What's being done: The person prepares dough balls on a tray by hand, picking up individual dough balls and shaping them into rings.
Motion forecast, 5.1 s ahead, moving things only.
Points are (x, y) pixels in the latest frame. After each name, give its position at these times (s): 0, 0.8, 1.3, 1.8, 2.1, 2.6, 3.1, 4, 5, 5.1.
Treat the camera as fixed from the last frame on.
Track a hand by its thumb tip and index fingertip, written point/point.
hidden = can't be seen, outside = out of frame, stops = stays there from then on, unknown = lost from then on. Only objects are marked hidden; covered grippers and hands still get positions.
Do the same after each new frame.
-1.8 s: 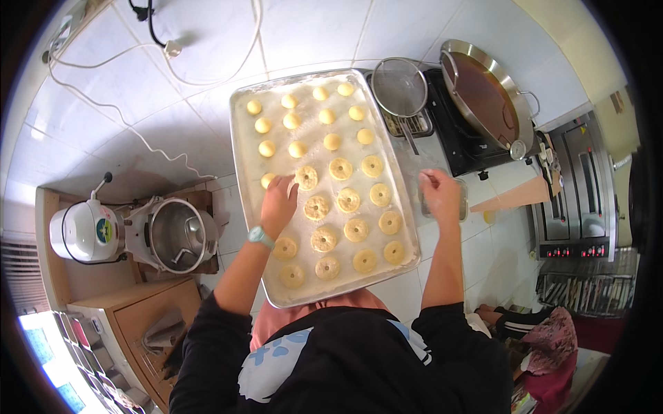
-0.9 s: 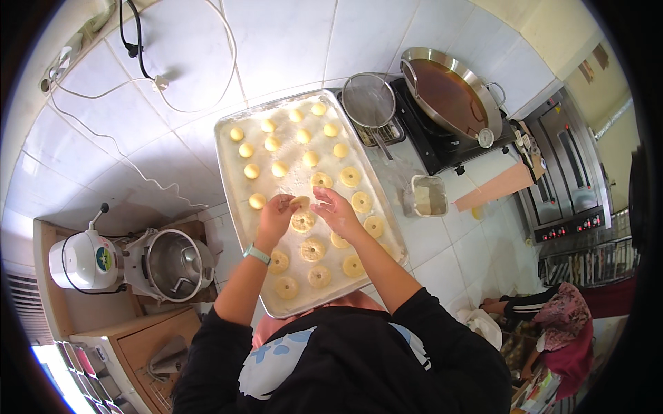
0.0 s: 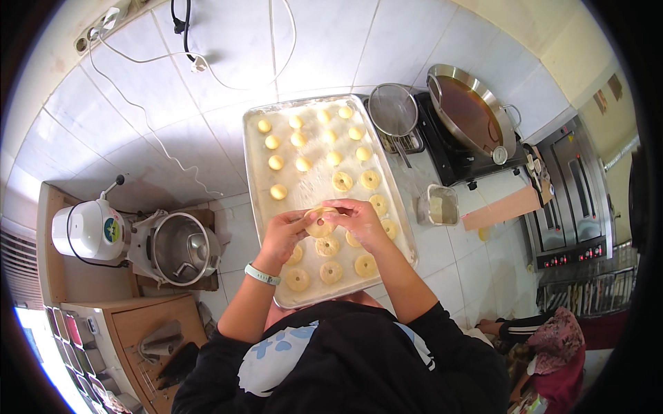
yellow dough ring: (320, 221) (323, 225) (313, 193) stops
yellow dough piece: (279, 191) (279, 191) (279, 191) (279, 191) (279, 191) (279, 191) (279, 191) (280, 195) (282, 225) (289, 224)
left hand: (312, 214)/(317, 213) (319, 214)/(322, 216) (266, 230)/(269, 225) (265, 250)/(264, 245) (308, 213)/(306, 199) (315, 203)/(311, 191) (222, 219)/(255, 213) (203, 254)/(219, 246) (285, 226)/(289, 231) (290, 223)/(294, 227)
right hand: (325, 221)/(321, 207) (330, 224)/(327, 205) (313, 196)/(311, 191) (432, 188)/(432, 184) (433, 207)/(432, 207) (434, 203)/(437, 193) (273, 213)/(275, 185) (290, 199)/(284, 189) (291, 242)/(291, 225) (299, 239)/(298, 221)

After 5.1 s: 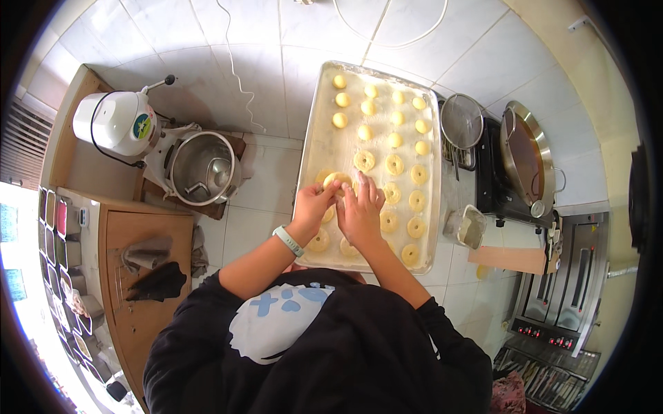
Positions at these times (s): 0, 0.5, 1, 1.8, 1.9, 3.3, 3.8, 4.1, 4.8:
yellow dough piece: (337, 183) (351, 183) (348, 190) (347, 196) (347, 196) (333, 174) (329, 150) stops
left hand: (336, 183)/(337, 188) (350, 186)/(350, 176) (340, 188)/(342, 182) (346, 186)/(349, 190) (345, 185)/(348, 189) (300, 162)/(306, 170) (295, 172)/(296, 171) (337, 172)/(332, 147) (376, 144)/(401, 167)
right hand: (339, 202)/(346, 184) (360, 189)/(362, 176) (352, 194)/(353, 180) (357, 198)/(355, 186) (357, 199)/(356, 186) (334, 175)/(332, 171) (408, 167)/(410, 156) (464, 240)/(462, 239) (402, 169)/(418, 158)

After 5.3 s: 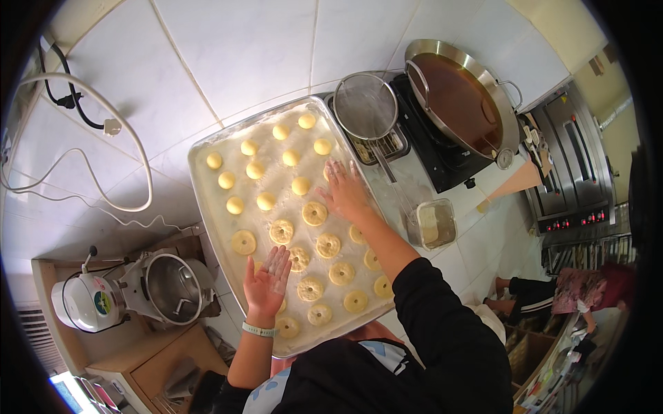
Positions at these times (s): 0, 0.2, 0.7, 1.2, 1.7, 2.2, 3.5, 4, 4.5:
yellow dough piece: (330, 172) (330, 172) (333, 173) (311, 219) (280, 262) (283, 269) (290, 277) (295, 277) (305, 270)
left hand: (248, 257)/(276, 248) (249, 259)/(274, 249) (253, 268)/(272, 258) (277, 263)/(295, 257) (278, 265)/(288, 262) (276, 275)/(277, 261) (274, 270)/(283, 269) (280, 269)/(288, 273) (293, 265)/(301, 263)
right hand: (319, 192)/(329, 165) (330, 184)/(334, 161) (341, 180)/(336, 172) (310, 232)/(315, 223) (290, 276)/(291, 260) (293, 272)/(290, 256) (292, 279)/(289, 260) (299, 281)/(296, 264) (302, 277)/(298, 258)

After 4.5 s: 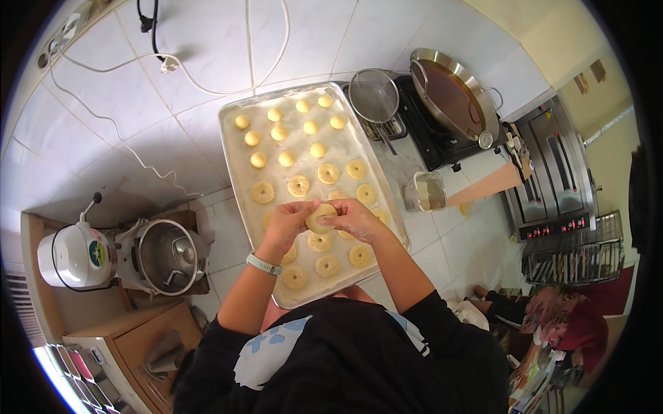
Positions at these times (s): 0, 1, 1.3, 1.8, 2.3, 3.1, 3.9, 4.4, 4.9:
yellow dough piece: (321, 217) (347, 145) stops
yellow dough ring: (355, 169) (355, 169) (355, 169) (352, 171) (346, 178) (331, 222) (332, 227) (330, 227) (355, 175)
left hand: (315, 204)/(319, 209) (274, 209)/(285, 208) (298, 203)/(306, 205) (306, 212)/(316, 212) (302, 211)/(306, 208) (323, 214)/(326, 212) (330, 215)/(331, 222) (331, 215)/(330, 221) (279, 215)/(284, 213)
right hand: (322, 218)/(317, 204) (427, 190)/(427, 190) (422, 197)/(422, 195) (347, 176)/(350, 166) (346, 186)/(347, 178) (338, 224)/(334, 211) (339, 226)/(336, 213) (337, 225)/(333, 209) (352, 179)/(350, 173)

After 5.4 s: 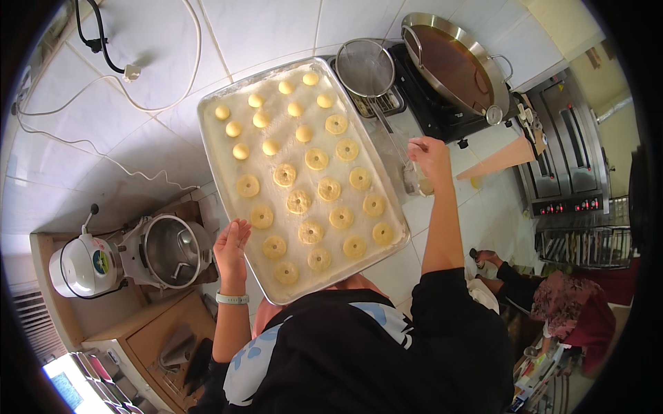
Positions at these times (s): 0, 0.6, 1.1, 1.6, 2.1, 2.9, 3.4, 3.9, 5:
yellow dough ring: (328, 189) (327, 192) (315, 219) (316, 228) (315, 230) (331, 188) stops
left hand: (235, 225)/(241, 220) (288, 216)/(288, 211) (306, 216)/(310, 208) (305, 214)/(312, 218) (309, 214)/(315, 222) (245, 222)/(253, 217) (260, 211)/(275, 211) (227, 171)/(269, 165) (228, 224)/(246, 213)
right hand: (407, 147)/(405, 142) (329, 194)/(331, 184) (323, 217)/(318, 204) (322, 222)/(317, 208) (319, 229)/(313, 215) (420, 166)/(419, 161) (419, 171)/(420, 169) (294, 153)/(302, 127) (312, 145)/(308, 137)

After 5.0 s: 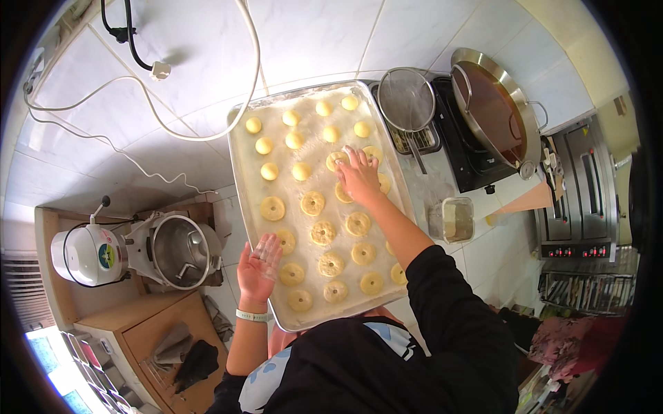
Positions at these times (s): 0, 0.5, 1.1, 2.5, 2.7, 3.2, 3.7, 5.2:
yellow dough piece: (337, 161) (316, 232) (315, 233) (320, 257) (320, 261) (322, 262) (325, 261) (339, 162)
left hand: (247, 245)/(267, 235) (300, 231)/(312, 229) (316, 230)/(322, 225) (313, 242)/(320, 239) (316, 246)/(323, 245) (319, 246)/(324, 249) (321, 244)/(325, 245) (282, 230)/(293, 228)
right hand: (342, 173)/(340, 164) (314, 228)/(320, 219) (327, 234)/(328, 219) (335, 254)/(333, 236) (333, 258)/(330, 240) (332, 259)/(328, 241) (331, 254)/(327, 237) (455, 217)/(457, 219)

